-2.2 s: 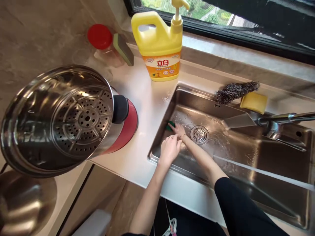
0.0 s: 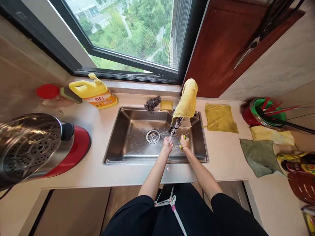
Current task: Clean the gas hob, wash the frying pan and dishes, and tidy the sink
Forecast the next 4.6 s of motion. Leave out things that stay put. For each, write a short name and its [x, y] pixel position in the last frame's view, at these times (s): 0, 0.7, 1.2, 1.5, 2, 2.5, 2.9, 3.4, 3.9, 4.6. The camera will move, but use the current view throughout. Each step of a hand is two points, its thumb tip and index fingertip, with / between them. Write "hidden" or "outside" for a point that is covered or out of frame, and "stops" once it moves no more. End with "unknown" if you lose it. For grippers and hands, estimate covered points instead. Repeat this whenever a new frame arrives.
yellow and green sponge: [183, 142] [186, 122] [189, 108] stops
red electric pot with steel steamer: [37, 147] [37, 147] [37, 147] [37, 147] [37, 147] [38, 148] [14, 153] [26, 150] [32, 147] [33, 147]
black power cord: [6, 193] [6, 193] [6, 193] [6, 193] [6, 193] [6, 193] outside outside outside hidden
left hand: [166, 137]/[170, 137] [174, 132]/[173, 133] [165, 135]/[167, 137] [147, 148]/[148, 146] [50, 170]/[62, 162] [11, 189]/[15, 183] [41, 175]/[41, 172] [39, 177]/[45, 175] [29, 184]/[41, 180] outside

